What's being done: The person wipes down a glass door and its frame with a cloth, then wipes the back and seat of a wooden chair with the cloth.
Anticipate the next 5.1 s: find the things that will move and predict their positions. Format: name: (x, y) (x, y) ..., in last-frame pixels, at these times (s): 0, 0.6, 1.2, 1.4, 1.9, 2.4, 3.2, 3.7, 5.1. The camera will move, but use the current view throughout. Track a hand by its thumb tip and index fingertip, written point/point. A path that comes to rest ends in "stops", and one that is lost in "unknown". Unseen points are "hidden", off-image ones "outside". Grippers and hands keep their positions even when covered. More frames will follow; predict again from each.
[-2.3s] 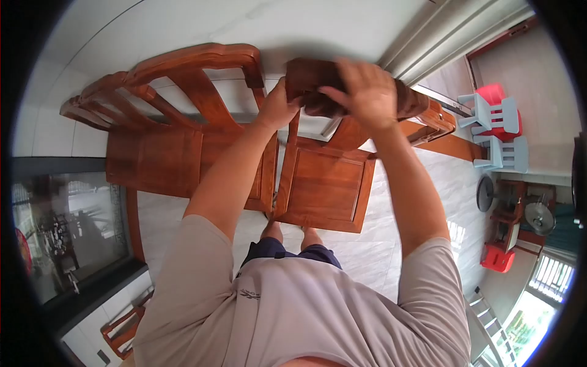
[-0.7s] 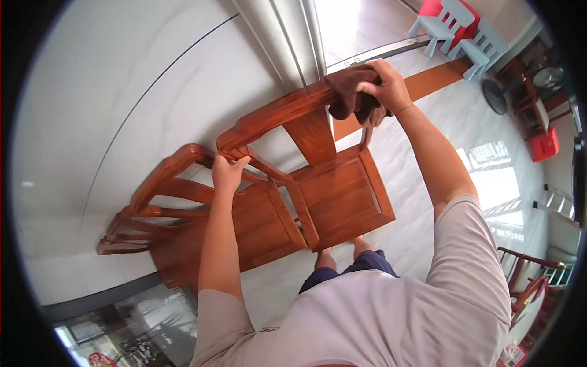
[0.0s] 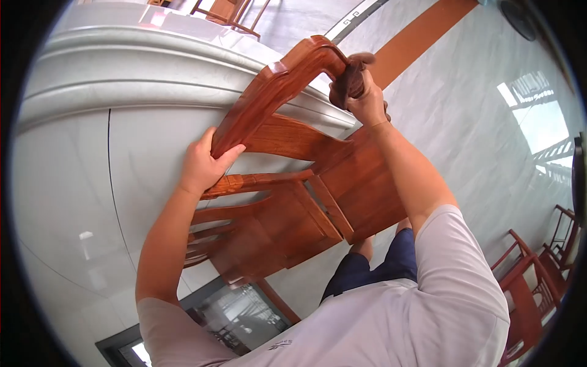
dark brown cloth: (351, 81) (348, 63) (354, 87) (350, 60) (381, 113) (337, 152) (237, 203) (306, 174) (335, 178)
left hand: (239, 146)/(225, 137) (242, 147)/(227, 140) (237, 150)/(236, 140) (238, 148)/(237, 140) (232, 150)/(232, 140) (236, 144)/(233, 143) (222, 148)/(231, 153) (224, 167)/(230, 165) (232, 176)/(233, 170)
right hand: (336, 90)/(349, 71) (315, 72)/(324, 45) (329, 85)/(344, 75) (313, 69)/(325, 48) (369, 108)/(374, 108) (321, 164)/(320, 145) (229, 201)/(229, 189) (301, 180)/(301, 177) (325, 192)/(324, 178)

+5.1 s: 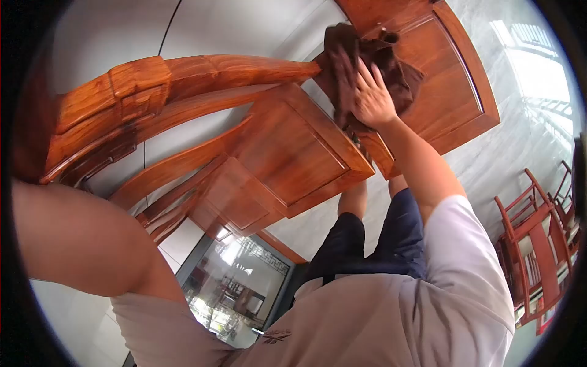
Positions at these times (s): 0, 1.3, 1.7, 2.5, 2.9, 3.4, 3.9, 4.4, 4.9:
dark brown cloth: (369, 75) (358, 74) (398, 124) (391, 127) (363, 87) (377, 103) (366, 90) (368, 89) (363, 85)
left hand: (94, 49)/(114, 31) (136, 80)/(125, 32) (337, 157)/(315, 135) (342, 153)/(327, 138) (343, 153)/(328, 138) unknown
right hand: (351, 98)/(347, 74) (346, 99)/(336, 72) (386, 151)/(382, 126) (389, 146)/(387, 121) (336, 70)/(328, 48) (361, 109)/(361, 85) (353, 94)/(350, 71) (354, 94)/(350, 70) (354, 88)/(346, 66)

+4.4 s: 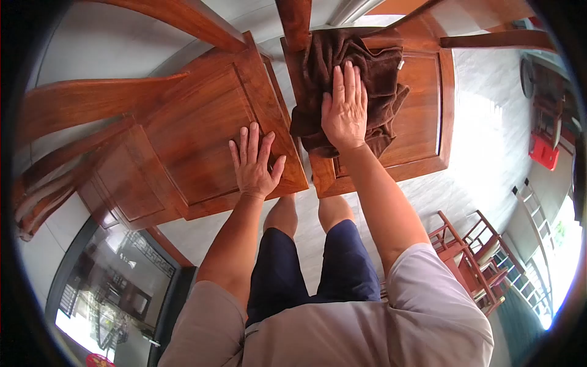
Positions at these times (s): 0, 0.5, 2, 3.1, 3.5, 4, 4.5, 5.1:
dark brown cloth: (349, 92) (346, 85) (345, 147) (424, 94) (434, 71) (426, 73) (428, 65) (436, 89)
left hand: (281, 155)/(270, 132) (282, 156)/(271, 132) (282, 156)/(272, 133) (346, 102)/(338, 75) stops
right hand: (329, 91)/(340, 64) (332, 85)/(339, 57) (311, 171)/(318, 143) (398, 76)/(415, 58) (421, 43)/(428, 26) (415, 46)/(420, 25) (418, 32)/(423, 17) (441, 67)/(448, 66)

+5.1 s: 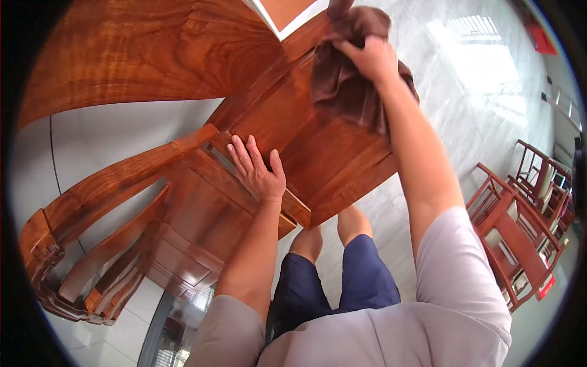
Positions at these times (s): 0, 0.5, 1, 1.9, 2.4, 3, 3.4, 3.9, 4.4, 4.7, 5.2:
dark brown cloth: (358, 72) (351, 57) (334, 45) (342, 61) (403, 138) (396, 148) (371, 165) (354, 82) (345, 52) (340, 52) (334, 29)
right hand: (343, 47)/(357, 35) (335, 30)/(355, 20) (314, 10)/(332, 9) (330, 26)/(343, 16) (386, 147)/(405, 132) (380, 157)/(407, 131) (354, 183)/(360, 159) (347, 54)/(370, 32) (337, 18)/(335, 5) (346, 27)/(358, 21) outside

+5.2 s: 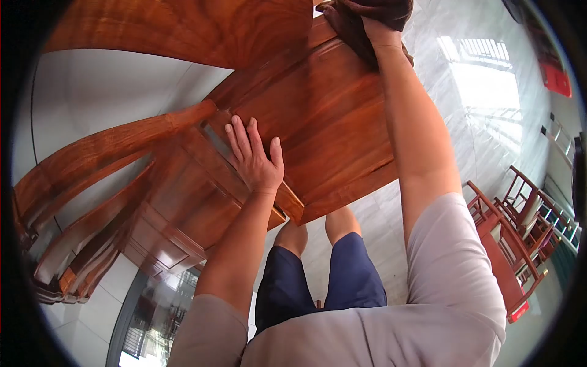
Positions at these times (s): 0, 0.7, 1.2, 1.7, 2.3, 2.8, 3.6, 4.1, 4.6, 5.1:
dark brown cloth: (367, 23) (362, 25) (362, 33) (419, 139) (342, 166) (332, 71) (260, 151) (307, 193) (252, 153) (260, 166)
left hand: (273, 139)/(251, 120) (274, 137)/(252, 119) (276, 137)/(253, 118) (277, 137)/(254, 118) (252, 177)/(228, 154) (250, 189)/(230, 170) (237, 191)/(221, 174) (247, 189)/(234, 174) stops
right hand: outside outside outside (415, 135)/(422, 121) (334, 168)/(342, 143) (310, 47)/(321, 23) (244, 165)/(228, 152) (313, 214)/(289, 202) (259, 172)/(239, 149) (275, 189)/(259, 168)

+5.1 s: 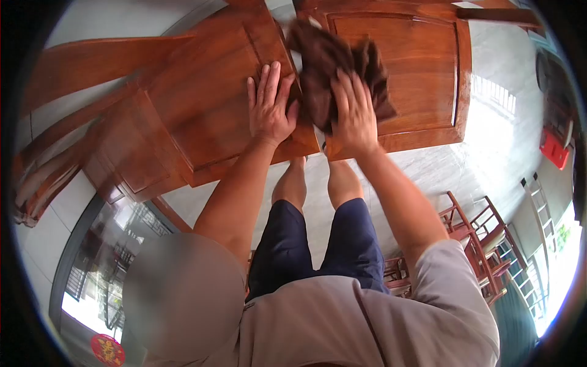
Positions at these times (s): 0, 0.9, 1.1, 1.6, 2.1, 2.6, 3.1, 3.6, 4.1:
dark brown cloth: (338, 78) (446, 119) (372, 143) (450, 99) (430, 43) (364, 30) (352, 25) (341, 29) (348, 25)
left hand: (298, 98)/(290, 78) (335, 106)/(343, 55) (320, 96)/(329, 54) (335, 112)/(339, 56) (334, 113)/(339, 60) (331, 99)/(334, 58) (330, 107)/(324, 77) (340, 95)/(330, 82) (335, 90)/(323, 66)
right hand: (339, 108)/(337, 79) (432, 139)/(443, 128) (360, 163)/(359, 144) (439, 96)/(455, 73) (399, 37)/(413, 16) (342, 60)/(337, 29) (313, 54)/(304, 30) (312, 61)/(292, 44) (335, 49)/(328, 23)

